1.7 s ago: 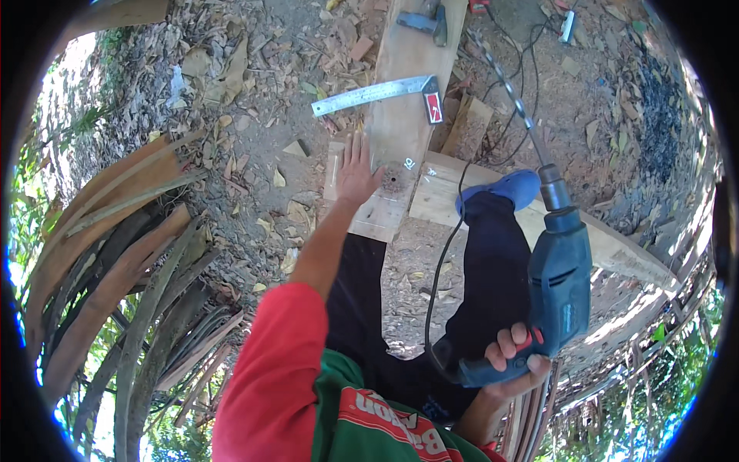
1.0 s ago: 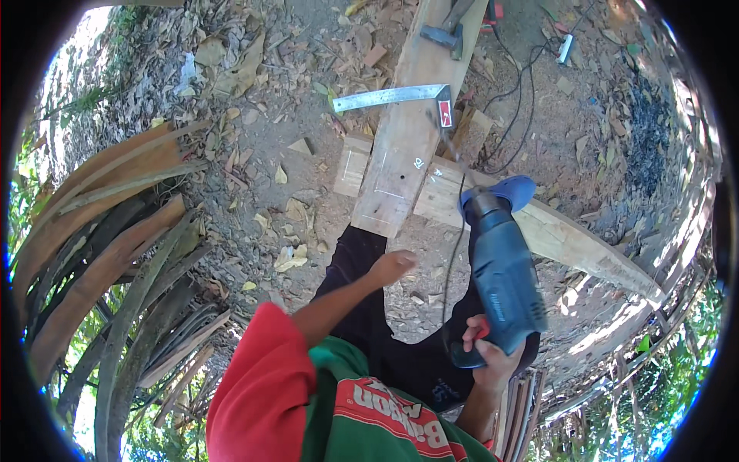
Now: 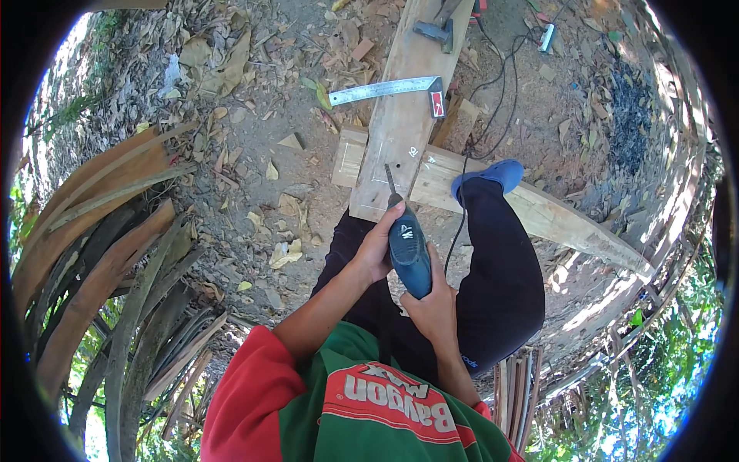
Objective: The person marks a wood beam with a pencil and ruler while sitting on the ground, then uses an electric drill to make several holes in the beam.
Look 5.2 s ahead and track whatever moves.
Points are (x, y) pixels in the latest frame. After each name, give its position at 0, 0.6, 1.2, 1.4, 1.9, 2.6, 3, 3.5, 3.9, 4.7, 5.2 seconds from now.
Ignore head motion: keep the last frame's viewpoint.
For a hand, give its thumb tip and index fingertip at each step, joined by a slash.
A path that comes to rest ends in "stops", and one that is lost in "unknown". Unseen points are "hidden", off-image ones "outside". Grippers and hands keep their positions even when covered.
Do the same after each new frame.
blue corded electric drill: (409, 248) (407, 245) (399, 233) (401, 226) (395, 217) (402, 217) (403, 214) (414, 202) (411, 198) (397, 214) (399, 215)
left hand: (399, 203)/(413, 222) (398, 200)/(412, 219) (425, 247)/(394, 203) (419, 235)/(396, 200) (410, 222)/(387, 199) (421, 226)/(405, 198) (421, 220)/(405, 196) (434, 215)/(416, 188) (437, 217)/(419, 188) (413, 221)/(399, 198) (415, 223)/(401, 198)
right hand: (408, 292)/(434, 243) (407, 291)/(431, 242) (384, 268)/(420, 232) (389, 262)/(421, 229) (390, 263)/(415, 216) (391, 257)/(422, 219) (393, 255)/(425, 217) (407, 247)/(425, 219) (406, 246)/(428, 218) (382, 259)/(417, 220) (386, 259)/(420, 221)

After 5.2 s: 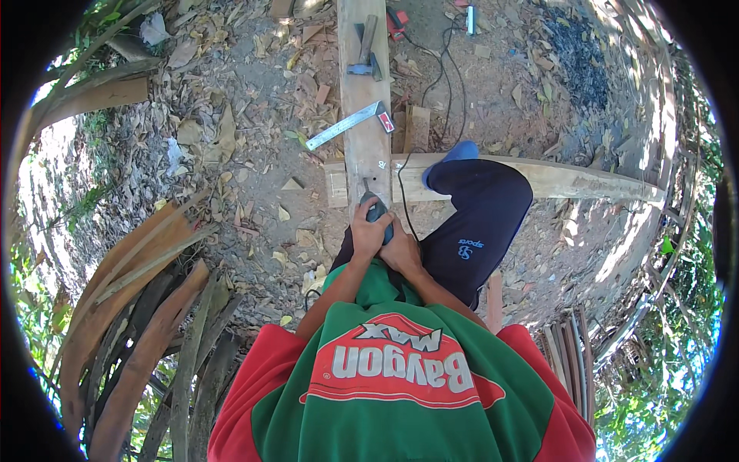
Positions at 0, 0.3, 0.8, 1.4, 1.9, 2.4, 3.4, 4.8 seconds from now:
blue corded electric drill: (376, 213) (375, 213) (375, 209) (375, 209) (374, 210) (374, 209) (391, 225) (387, 226)
left hand: (389, 214)/(375, 201) (385, 215)/(372, 201) (387, 211)/(374, 199) (386, 212)/(371, 197) (386, 212)/(371, 197) (386, 211)/(372, 200) (387, 203)/(393, 208) (380, 203)/(388, 208)
right hand: (375, 247)/(393, 212) (375, 247)/(392, 212) (377, 243)/(391, 209) (372, 242)/(390, 209) (371, 243)/(389, 209) (373, 243)/(389, 208) (396, 257)/(409, 216) (391, 255)/(403, 215)

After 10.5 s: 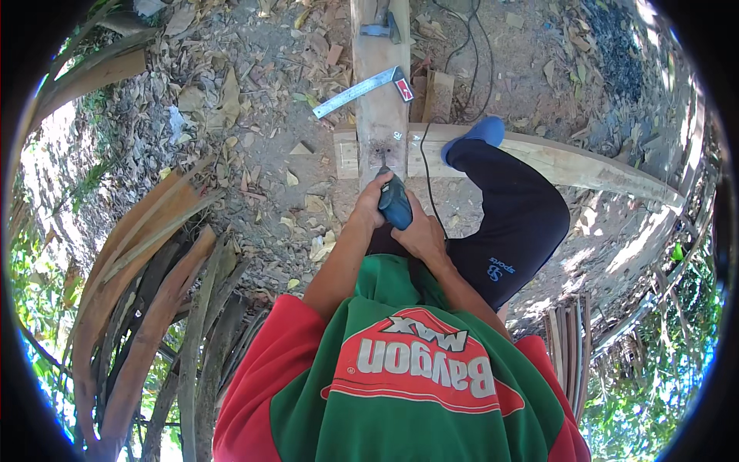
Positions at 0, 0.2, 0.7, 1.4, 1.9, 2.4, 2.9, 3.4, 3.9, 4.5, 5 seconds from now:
right hand: (398, 233)/(412, 190) (399, 231)/(411, 188) (398, 230)/(410, 187) (409, 247)/(421, 201) (407, 245)/(421, 199) (407, 243)/(420, 197) (407, 243)/(420, 197) (403, 241)/(420, 196) (402, 240)/(420, 196) (399, 238)/(414, 193) (400, 235)/(413, 190)

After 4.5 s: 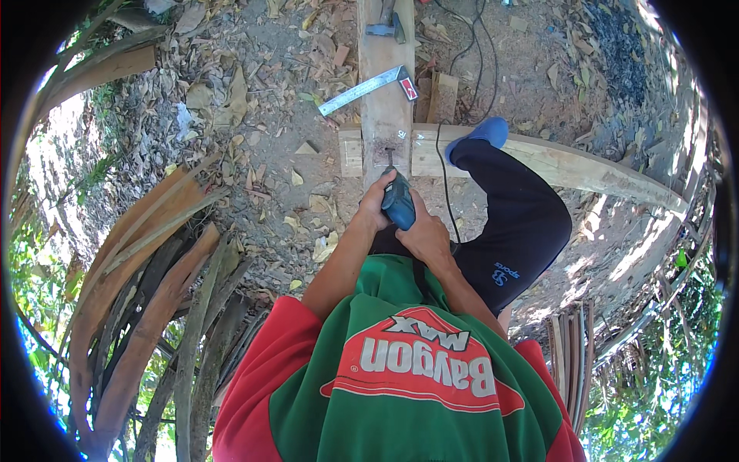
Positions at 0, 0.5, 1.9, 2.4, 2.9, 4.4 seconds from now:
blue corded electric drill: (397, 200) (398, 198) (399, 198) (398, 196) (402, 193) (509, 228)
left hand: (394, 171)/(402, 181) (395, 169)/(403, 177) (397, 168)/(404, 178) (395, 166)/(402, 177) (398, 165)/(405, 175) (347, 111)/(352, 108)
right hand: (401, 234)/(417, 189) (403, 231)/(417, 186) (400, 229)/(419, 187) (400, 229)/(417, 186) (405, 225)/(420, 183) (504, 281)/(495, 264)

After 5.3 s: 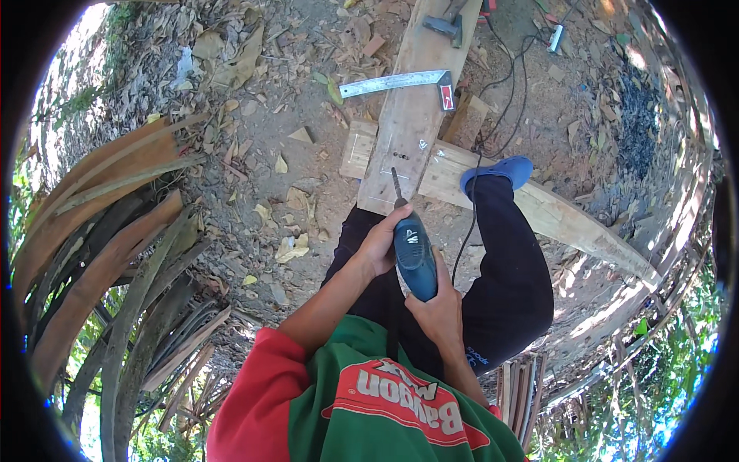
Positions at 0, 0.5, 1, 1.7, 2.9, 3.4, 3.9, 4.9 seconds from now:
blue corded electric drill: (413, 252) (412, 245) (410, 244) (420, 235) (411, 228) (408, 230) (408, 229) (403, 232)
left hand: (408, 205)/(416, 220) (406, 200)/(415, 215) (404, 198)/(413, 214) (419, 202)/(423, 212) (419, 196)/(415, 204) stops
right hand: (412, 295)/(439, 248) (411, 289)/(437, 242) (410, 287)/(436, 239) (413, 271)/(437, 233) (408, 267)/(431, 219) (406, 268)/(429, 215) (404, 268)/(430, 217) (397, 269)/(426, 220)

